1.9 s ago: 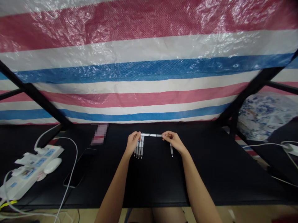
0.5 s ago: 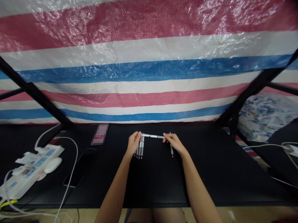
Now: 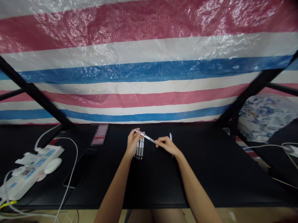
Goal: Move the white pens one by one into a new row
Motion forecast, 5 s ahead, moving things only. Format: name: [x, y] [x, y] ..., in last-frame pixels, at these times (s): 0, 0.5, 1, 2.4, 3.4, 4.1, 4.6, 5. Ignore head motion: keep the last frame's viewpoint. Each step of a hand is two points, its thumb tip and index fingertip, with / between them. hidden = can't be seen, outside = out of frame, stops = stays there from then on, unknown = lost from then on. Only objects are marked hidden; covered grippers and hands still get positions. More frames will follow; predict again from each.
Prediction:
white pen with gray grip: [147, 138] [142, 142] [141, 143] [140, 144] [140, 144] [142, 140] [143, 142] [143, 144]
left hand: [140, 131]/[140, 129] [139, 131]/[138, 128] [138, 131]/[138, 126] [139, 132]/[140, 128] [139, 132]/[139, 128] [146, 137]/[144, 129] [145, 139]/[147, 133] [144, 139]/[145, 134]
right hand: [155, 140]/[157, 147] [177, 126]/[171, 132] [184, 126]/[179, 132] [183, 128]/[181, 131] [183, 128]/[181, 131] [182, 128]/[181, 132] [182, 127]/[181, 132] [170, 132]/[174, 139]

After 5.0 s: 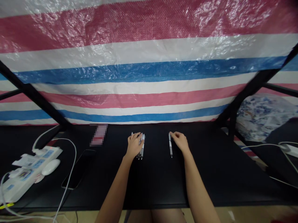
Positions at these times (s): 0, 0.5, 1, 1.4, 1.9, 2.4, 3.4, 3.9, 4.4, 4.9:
white pen with gray grip: [170, 145] [170, 144] [170, 137] [162, 133] [153, 139] [153, 137] stops
left hand: [143, 139]/[144, 134] [145, 140]/[146, 135] [144, 139]/[146, 134] [143, 136]/[144, 132] [146, 136]/[147, 136] [142, 134]/[143, 139] [143, 134]/[145, 138] [144, 135]/[145, 135] [143, 134]/[142, 143] [143, 135]/[145, 137]
right hand: [169, 132]/[172, 139] [167, 140]/[170, 142] [169, 132]/[168, 135] [165, 135]/[162, 133] [159, 140]/[156, 139] [161, 137]/[159, 137] [162, 136]/[160, 135] stops

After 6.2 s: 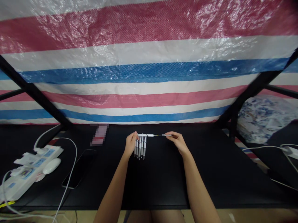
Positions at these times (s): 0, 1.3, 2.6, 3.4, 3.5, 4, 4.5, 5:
left hand: [136, 131]/[138, 140] [138, 132]/[139, 140] [144, 135]/[144, 141] [142, 134]/[142, 140] stops
right hand: [166, 136]/[165, 134] [165, 137]/[164, 135] [162, 136]/[160, 137] [162, 137]/[162, 137] [163, 136]/[163, 140] [163, 138]/[163, 135] [164, 134]/[163, 141] [162, 137]/[162, 140]

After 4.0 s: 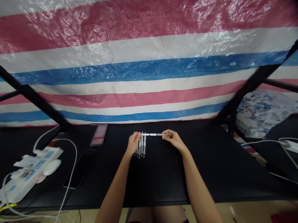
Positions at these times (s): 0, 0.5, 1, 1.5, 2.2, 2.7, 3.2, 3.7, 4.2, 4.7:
white pen with gray grip: [152, 134] [152, 135] [152, 136] [152, 136] [149, 136] [142, 138] [139, 142] [136, 141] [136, 142] [139, 142]
left hand: [140, 132]/[141, 139] [140, 132]/[141, 139] [140, 132]/[141, 139] [140, 132]/[141, 139] [136, 130]/[140, 130] [137, 131]/[133, 124] [135, 130]/[134, 126] [135, 130]/[135, 126] [135, 130]/[135, 128] [139, 131]/[138, 127]
right hand: [162, 136]/[162, 133] [163, 132]/[162, 139] [161, 135]/[162, 138] [162, 134]/[163, 141] [157, 135]/[158, 145] [153, 137]/[153, 143] [184, 126]/[181, 129] stops

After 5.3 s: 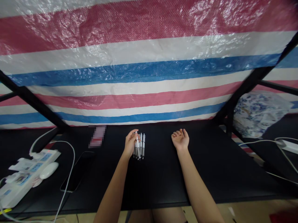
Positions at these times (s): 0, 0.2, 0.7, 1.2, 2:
left hand: [138, 133]/[138, 130] [137, 132]/[137, 128] [136, 132]/[136, 129] [138, 133]/[137, 129] [135, 136]/[132, 136]

